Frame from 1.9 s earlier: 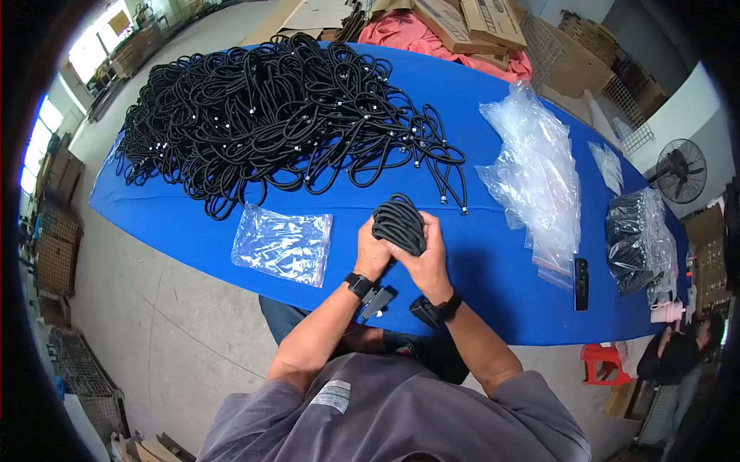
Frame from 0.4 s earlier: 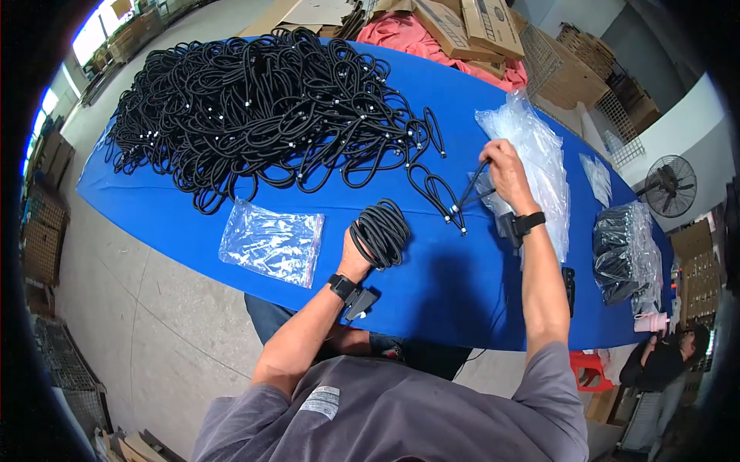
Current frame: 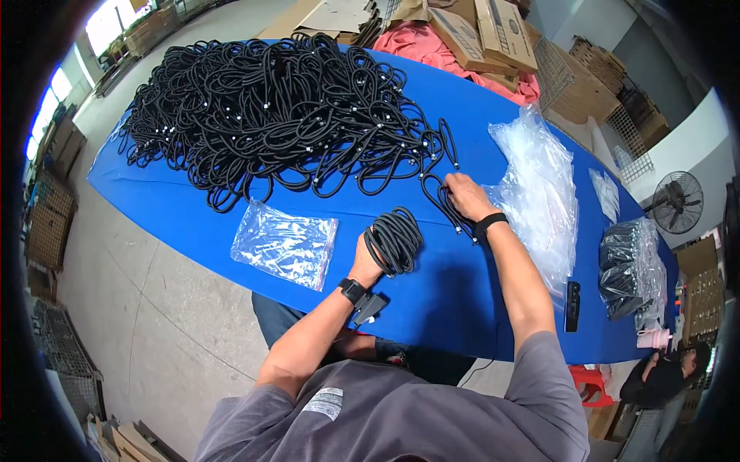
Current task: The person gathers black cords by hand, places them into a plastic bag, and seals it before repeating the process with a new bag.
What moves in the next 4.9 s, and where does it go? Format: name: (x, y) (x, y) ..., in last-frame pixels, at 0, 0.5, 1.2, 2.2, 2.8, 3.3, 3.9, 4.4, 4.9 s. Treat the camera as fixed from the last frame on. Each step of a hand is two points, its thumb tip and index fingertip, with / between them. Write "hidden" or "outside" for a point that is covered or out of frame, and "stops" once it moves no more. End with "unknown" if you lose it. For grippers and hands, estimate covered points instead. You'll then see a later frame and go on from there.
bundle of black cords: (394, 240) (393, 240) (392, 239) (392, 239) (412, 252) (414, 248) (412, 245) (414, 245) (418, 242)
black cord loop: (449, 199) (451, 206) (445, 219) (443, 208) (448, 214) (442, 227) hidden hidden hidden
black cord loop: (436, 196) (436, 196) (434, 199) (436, 207) (450, 218) (450, 233) hidden hidden hidden
black cord loop: (453, 214) (453, 214) (434, 224) (440, 217) (495, 240) (533, 270) hidden hidden hidden
left hand: (400, 240)/(402, 231) (399, 241)/(402, 230) (400, 240)/(401, 228) (398, 236)/(400, 226) (415, 248)/(418, 242) (423, 250)/(422, 244) (414, 245)/(405, 215) (427, 245)/(425, 209) (426, 244)/(420, 216)
right hand: (449, 190)/(444, 185) (453, 190)/(449, 182) (444, 211)/(444, 206) (448, 185)/(455, 185) (447, 212)/(454, 220) (446, 218)/(446, 232) (449, 217)/(438, 231) (451, 209)/(440, 239) (464, 245)/(441, 228)

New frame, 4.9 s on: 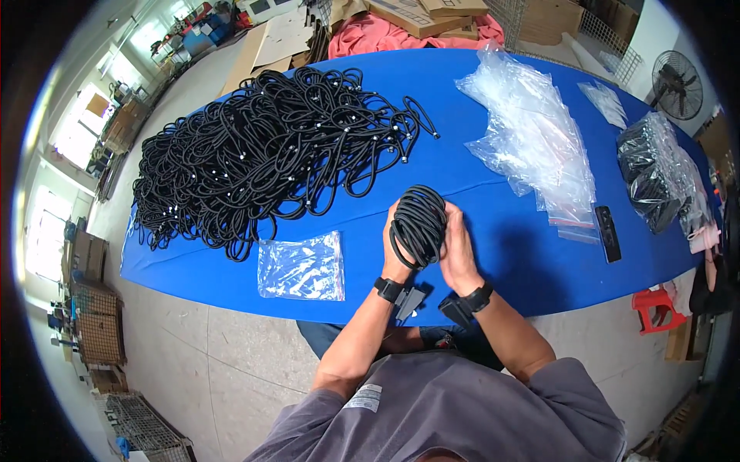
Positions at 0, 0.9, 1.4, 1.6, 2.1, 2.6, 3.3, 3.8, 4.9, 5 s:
bundle of black cords: (419, 225) (427, 214) (428, 216) (428, 213) (433, 219) (432, 214) (425, 212) (417, 223) (402, 238) (400, 241)
left hand: (428, 223)/(413, 199) (427, 220)/(413, 199) (439, 245)/(407, 197) (447, 241)/(402, 176) (455, 242)/(425, 190) (455, 231)/(425, 181) (442, 219)/(414, 184) (431, 216)/(414, 192) (398, 208)/(393, 197) (393, 207)/(390, 198)
right hand: (460, 212)/(436, 204) (424, 237)/(452, 180) (431, 218)/(442, 186) (428, 219)/(438, 188) (430, 218)/(438, 188) (432, 210)/(434, 183) (422, 209)/(428, 186) (415, 211)/(413, 189) (407, 275)/(408, 202) (406, 279)/(407, 206)

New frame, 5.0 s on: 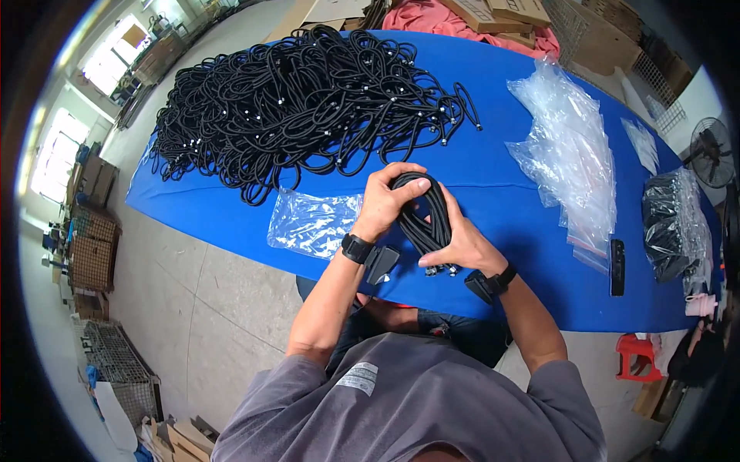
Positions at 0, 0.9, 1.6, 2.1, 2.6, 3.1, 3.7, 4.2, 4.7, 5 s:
bundle of black cords: (424, 218) (449, 236) (451, 232) (443, 240) (442, 249) (443, 226) (433, 218) (415, 236) (419, 215) (426, 213)
clear zip bag: (313, 223) (325, 224) (373, 215) (364, 205) (387, 193) (404, 168) (415, 194) (409, 226) (408, 220) (419, 216)
left hand: (427, 183)/(424, 174) (359, 233)/(349, 232) (418, 223)/(420, 228) (404, 205)/(404, 208) (421, 225)/(422, 220) (405, 231)/(395, 220) (416, 202)/(434, 203) (391, 222)/(417, 239) (389, 192)/(386, 183) (394, 191)/(402, 185)
right hand: (422, 258)/(437, 187) (447, 274)/(454, 214) (451, 263)/(449, 220) (446, 269)/(448, 227) (443, 272)/(454, 222) (440, 257)/(461, 206) (449, 230)/(458, 195) (434, 243)/(435, 221) (472, 200)/(454, 179) (487, 195)/(472, 175)

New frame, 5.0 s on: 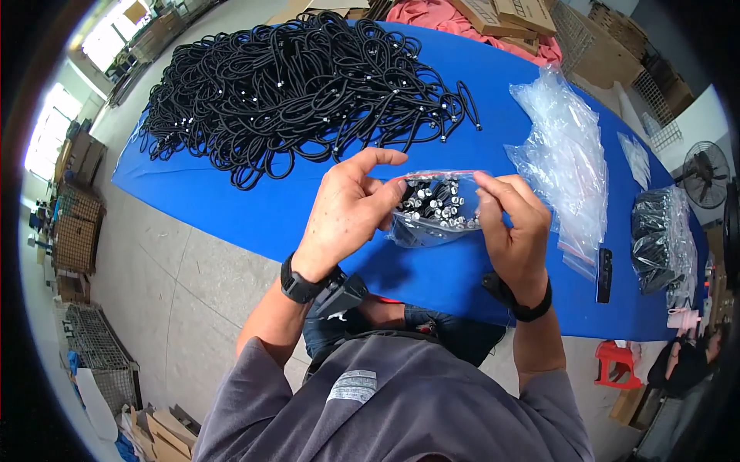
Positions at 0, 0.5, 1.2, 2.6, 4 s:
bundle of black cords: (430, 208) (439, 199) (426, 212) (442, 208) (442, 229)
clear zip bag: (432, 210) (442, 200) (427, 212) (442, 208) (442, 229)
left hand: (400, 183)/(407, 177) (407, 169)/(403, 169) (400, 175)/(392, 170) (394, 194)/(390, 187) (447, 211)/(450, 197)
right hand: (494, 195)/(480, 173) (498, 177)/(485, 176) (479, 198)/(480, 195) (480, 200)/(486, 195) (475, 209)/(475, 207)

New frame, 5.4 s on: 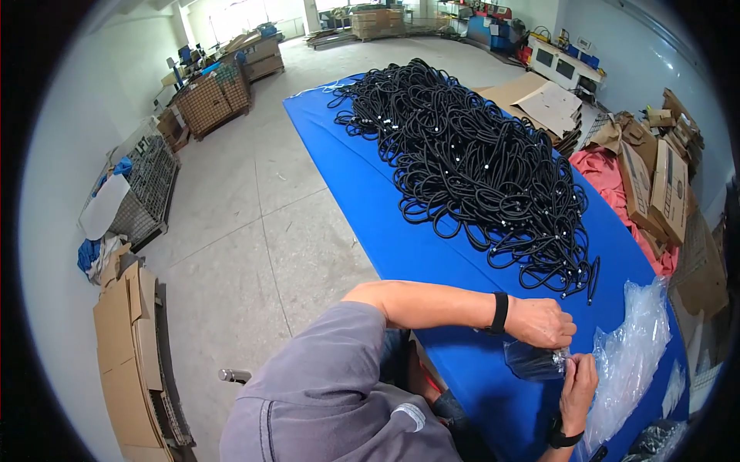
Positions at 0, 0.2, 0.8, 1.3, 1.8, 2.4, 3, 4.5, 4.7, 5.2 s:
bundle of black cords: (536, 359) (536, 362) (538, 361) (530, 361) (529, 362) (552, 368) (572, 364) hidden hidden hidden
clear zip bag: (536, 359) (536, 362) (538, 361) (530, 361) (529, 362) (555, 368) (580, 360) hidden hidden hidden
left hand: (552, 349)/(550, 339) (550, 346)/(549, 337) (554, 341)/(556, 333) (543, 339)/(545, 333) (540, 342)/(541, 334) (539, 323)/(538, 321) (574, 324)/(567, 326) unknown
right hand: (567, 362)/(569, 366) (570, 362)/(571, 365) (575, 366)/(577, 369) (570, 366)/(573, 371) (567, 371)/(571, 376) (562, 362)/(564, 362) (519, 373)/(579, 369) unknown

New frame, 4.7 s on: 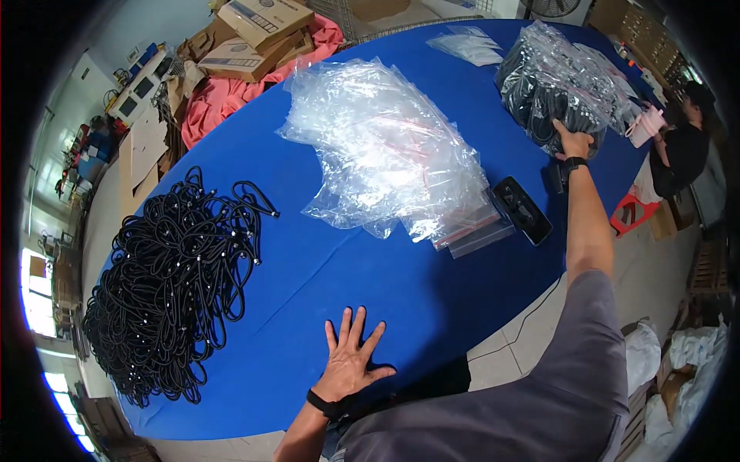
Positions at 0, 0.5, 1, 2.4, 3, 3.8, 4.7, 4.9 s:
bundle of black cords: (577, 125) (578, 128) (573, 139) (573, 139) hidden hidden hidden hidden
left hand: (395, 374)/(381, 326) (395, 373)/(381, 325) (397, 366)/(383, 320) (265, 391)/(255, 358) (254, 384)/(250, 379) (247, 384)/(245, 378) (244, 391)/(240, 388) (251, 396)/(242, 391)
right hand: (553, 122)/(583, 138) (554, 128)/(590, 144) (487, 147)/(489, 127) (298, 343)/(289, 332) (293, 327)/(289, 326) (290, 328)/(286, 327) (292, 330)/(286, 324) (292, 334)/(287, 327)

